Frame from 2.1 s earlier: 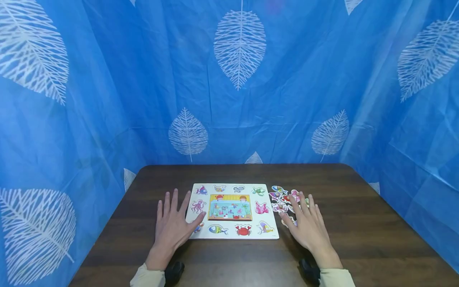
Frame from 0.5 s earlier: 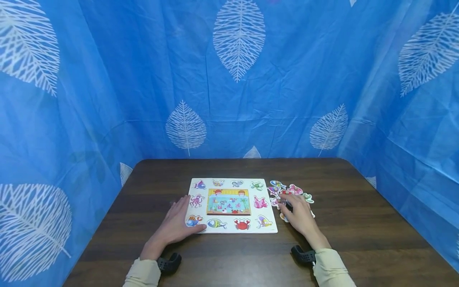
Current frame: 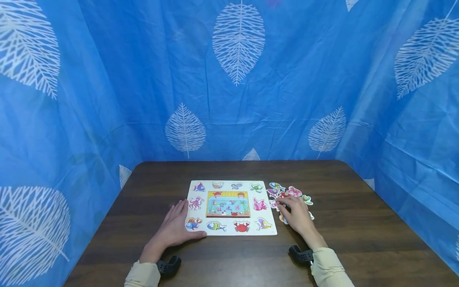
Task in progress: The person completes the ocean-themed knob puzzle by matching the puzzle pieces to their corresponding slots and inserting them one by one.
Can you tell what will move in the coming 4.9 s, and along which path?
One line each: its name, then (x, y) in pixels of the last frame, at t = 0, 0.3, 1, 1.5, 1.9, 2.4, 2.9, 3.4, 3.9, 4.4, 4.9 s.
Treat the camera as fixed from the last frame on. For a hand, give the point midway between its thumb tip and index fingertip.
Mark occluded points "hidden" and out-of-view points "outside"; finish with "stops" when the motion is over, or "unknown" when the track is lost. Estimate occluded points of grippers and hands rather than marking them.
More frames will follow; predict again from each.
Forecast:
pink octopus puzzle piece: (276, 204) (276, 204) (276, 203) (272, 204) (263, 204) (244, 201) (230, 202) (216, 204) (205, 206) (197, 205) (196, 205)
right hand: (280, 203) (280, 203) (279, 203) (272, 203) (264, 202) (244, 200) (229, 201) (215, 204) (205, 205) (199, 205) (193, 204)

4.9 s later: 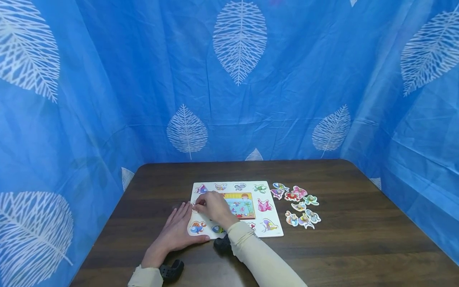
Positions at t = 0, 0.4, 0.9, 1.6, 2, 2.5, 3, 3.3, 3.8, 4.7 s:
right hand: (195, 206) (196, 207) (200, 204) (219, 196) (232, 190) (250, 187) (270, 186) (276, 188) (280, 191) (280, 192)

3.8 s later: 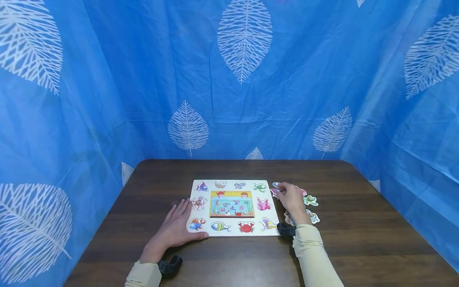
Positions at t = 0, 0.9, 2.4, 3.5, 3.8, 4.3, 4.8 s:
purple fish puzzle piece: (277, 192) (276, 192) (262, 185) (223, 186) (217, 188) (209, 188) (206, 187)
right hand: (280, 190) (280, 192) (264, 186) (225, 188) (218, 189) (213, 188) (207, 186)

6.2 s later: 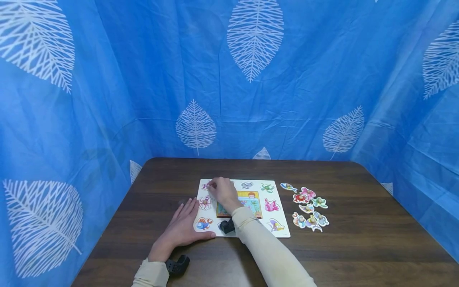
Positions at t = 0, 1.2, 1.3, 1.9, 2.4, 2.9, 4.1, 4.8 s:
right hand: (209, 186) (235, 185) (237, 185) (255, 183) (269, 181) (284, 181) (288, 187) (281, 188)

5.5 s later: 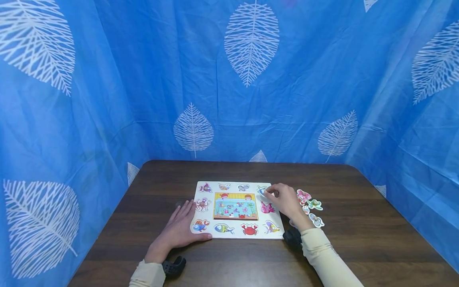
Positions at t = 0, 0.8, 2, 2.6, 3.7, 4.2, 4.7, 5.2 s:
blue and yellow striped fish puzzle piece: (266, 195) (244, 211) (223, 228) stops
right hand: (267, 194) (245, 213) (223, 228) (223, 228) (226, 226) (239, 217) (256, 206) (272, 197)

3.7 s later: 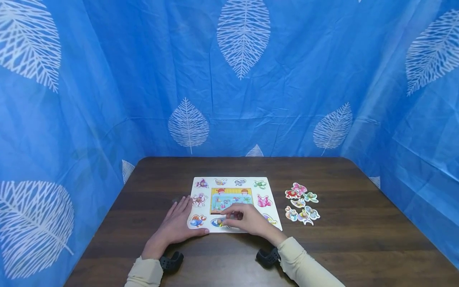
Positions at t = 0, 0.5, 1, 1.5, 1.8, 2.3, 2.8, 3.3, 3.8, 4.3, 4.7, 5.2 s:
red crab puzzle piece: (292, 194) (292, 194) (292, 194) (292, 194) (292, 194) (292, 194) (291, 193) (291, 193) (286, 191) (278, 190) (270, 192) (262, 196)
right hand: (223, 221) (236, 212) (252, 200) (268, 191) (275, 188) (287, 188) (292, 193) (292, 193) (288, 191) (280, 191) (271, 193) (263, 197)

